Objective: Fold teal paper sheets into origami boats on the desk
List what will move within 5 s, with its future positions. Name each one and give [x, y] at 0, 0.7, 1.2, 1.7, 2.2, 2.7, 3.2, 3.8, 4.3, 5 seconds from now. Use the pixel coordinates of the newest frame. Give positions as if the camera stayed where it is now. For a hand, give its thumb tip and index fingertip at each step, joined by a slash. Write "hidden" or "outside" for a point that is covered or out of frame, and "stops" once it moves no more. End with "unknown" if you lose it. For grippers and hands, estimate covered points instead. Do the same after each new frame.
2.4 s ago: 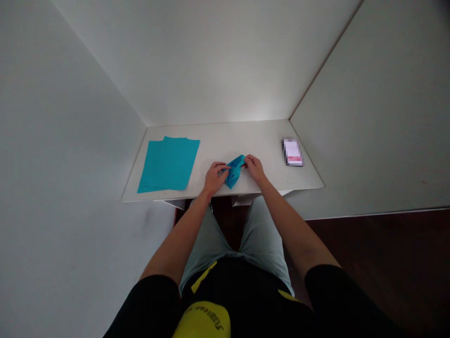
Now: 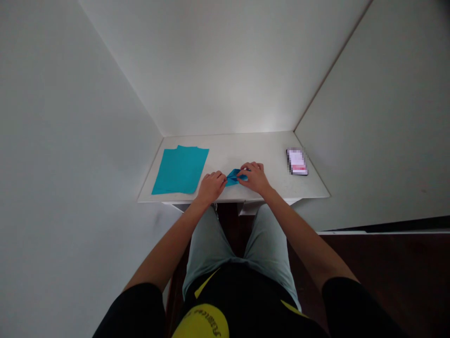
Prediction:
left hand: [226, 182]/[226, 182] [231, 199]/[233, 194] [232, 186]/[236, 184] [240, 171]/[240, 169] [236, 159]/[234, 161] [221, 158]/[220, 156] [216, 178]/[220, 177] [207, 189]/[208, 180] [214, 182]/[212, 175] [219, 190]/[220, 177]
right hand: [238, 179]/[237, 176] [241, 177]/[238, 174] [242, 186]/[240, 181] [240, 188]/[240, 183] [239, 188]/[239, 183] [239, 189]/[240, 184] [239, 188]/[241, 184] [240, 188]/[241, 183] [241, 188]/[242, 183] [235, 177]/[240, 175]

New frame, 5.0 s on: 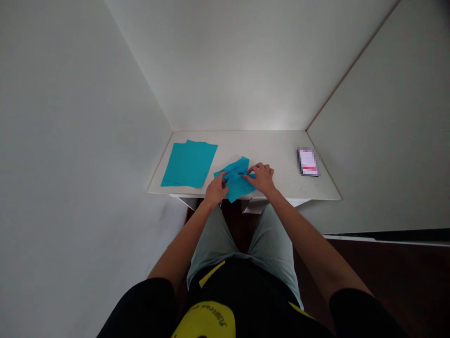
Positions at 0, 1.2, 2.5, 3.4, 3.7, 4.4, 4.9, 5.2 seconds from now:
creased teal paper sheet: [237, 178] [252, 183] [252, 189] [248, 188] [248, 177] stops
left hand: [226, 186]/[227, 173] [229, 173]/[226, 174] [235, 176]/[234, 176] [236, 180]/[232, 160] [244, 175]/[241, 162] [248, 183]/[242, 168] [243, 162]/[237, 152] [241, 161]/[235, 151]
right hand: [243, 174]/[248, 173] [268, 187]/[273, 190] [273, 186]/[279, 178] [262, 177]/[262, 157] [253, 164]/[254, 148] [244, 167]/[249, 159] [246, 164]/[252, 155] [247, 161]/[252, 153]

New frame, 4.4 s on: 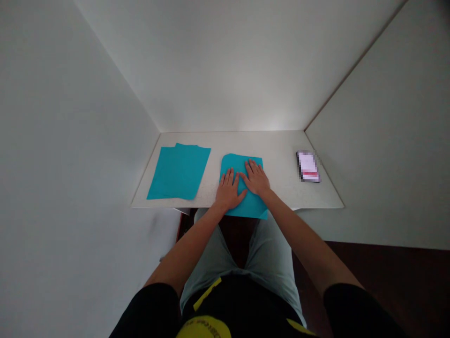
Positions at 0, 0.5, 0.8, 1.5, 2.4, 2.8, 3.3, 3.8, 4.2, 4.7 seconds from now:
creased teal paper sheet: [243, 187] [242, 188] [243, 185] [242, 177] stops
left hand: [245, 190]/[238, 174] [238, 167]/[232, 156] [236, 166]/[230, 155] [242, 170]/[237, 159] [239, 196]/[233, 176] [236, 183]/[233, 171] [240, 163]/[229, 152] [238, 161]/[229, 152] [239, 162]/[229, 151] [244, 156]/[248, 149]
right hand: [240, 173]/[245, 163] [243, 169]/[248, 159] [243, 166]/[248, 156] [248, 183]/[251, 170] [236, 169]/[244, 160] [241, 160]/[251, 151] [243, 160]/[251, 151] [240, 158]/[244, 146] [257, 160]/[259, 150] unknown

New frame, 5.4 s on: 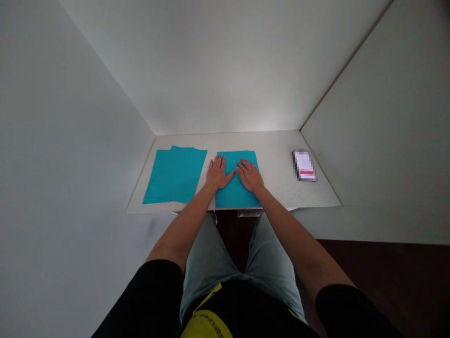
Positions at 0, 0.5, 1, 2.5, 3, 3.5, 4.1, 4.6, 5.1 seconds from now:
creased teal paper sheet: [238, 178] [238, 178] [239, 183] [187, 179] [192, 179] [195, 179] [188, 179] stops
left hand: [234, 170]/[224, 157] [233, 170]/[221, 157] [233, 213]/[240, 197] [186, 196]/[188, 186] [198, 186]/[194, 172] [202, 188]/[194, 172] [198, 186]/[192, 172] [194, 185]/[189, 171] [199, 194]/[191, 176]
right hand: [237, 168]/[237, 160] [240, 169]/[250, 159] [266, 223]/[262, 205] [256, 253]/[252, 246] [194, 196]/[189, 185] [187, 164]/[187, 155] outside/[146, 251] unknown

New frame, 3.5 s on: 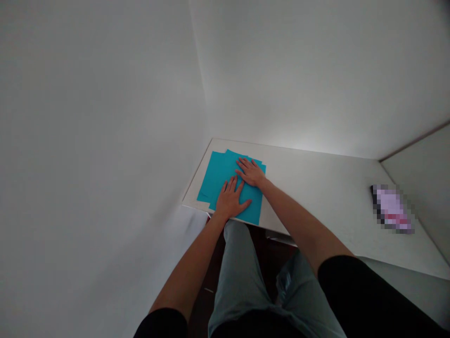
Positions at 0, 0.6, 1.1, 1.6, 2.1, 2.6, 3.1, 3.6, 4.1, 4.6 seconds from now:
creased teal paper sheet: [240, 187] [240, 187] [240, 187] [240, 187] [246, 189] [278, 178] [276, 202] [301, 218] [287, 204] [284, 205]
left hand: [250, 199]/[243, 181] [246, 196]/[241, 180] [241, 193]/[237, 178] [247, 205]/[240, 183] [244, 211]/[246, 209] [244, 154]/[240, 154] [243, 199]/[237, 199] [269, 207]/[272, 209] [292, 206]/[275, 190] [289, 209]/[299, 207]
right hand: [236, 171]/[236, 161] outside/[333, 298] unknown

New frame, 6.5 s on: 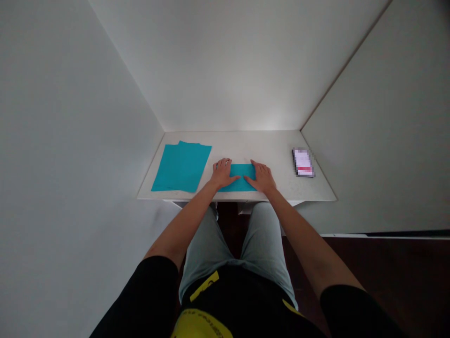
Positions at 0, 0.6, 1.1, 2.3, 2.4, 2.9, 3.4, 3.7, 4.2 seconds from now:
creased teal paper sheet: [238, 177] [239, 177] [238, 168] [235, 169] [235, 168] [236, 168] [237, 172] [239, 178] [239, 181]
left hand: [238, 177]/[233, 163] [235, 166]/[237, 160] [232, 178]/[237, 176] [232, 178]/[232, 172] [233, 180]/[233, 172] [232, 180]/[235, 174] [236, 185]/[235, 173] [232, 202]/[237, 189] [229, 199]/[234, 191]
right hand: [245, 175]/[251, 161] [254, 168]/[260, 155] [262, 165]/[264, 154] [241, 184]/[239, 180] [238, 183]/[235, 178] [243, 185]/[241, 173] [240, 186]/[238, 177] [247, 186]/[244, 182] [247, 186]/[245, 184]

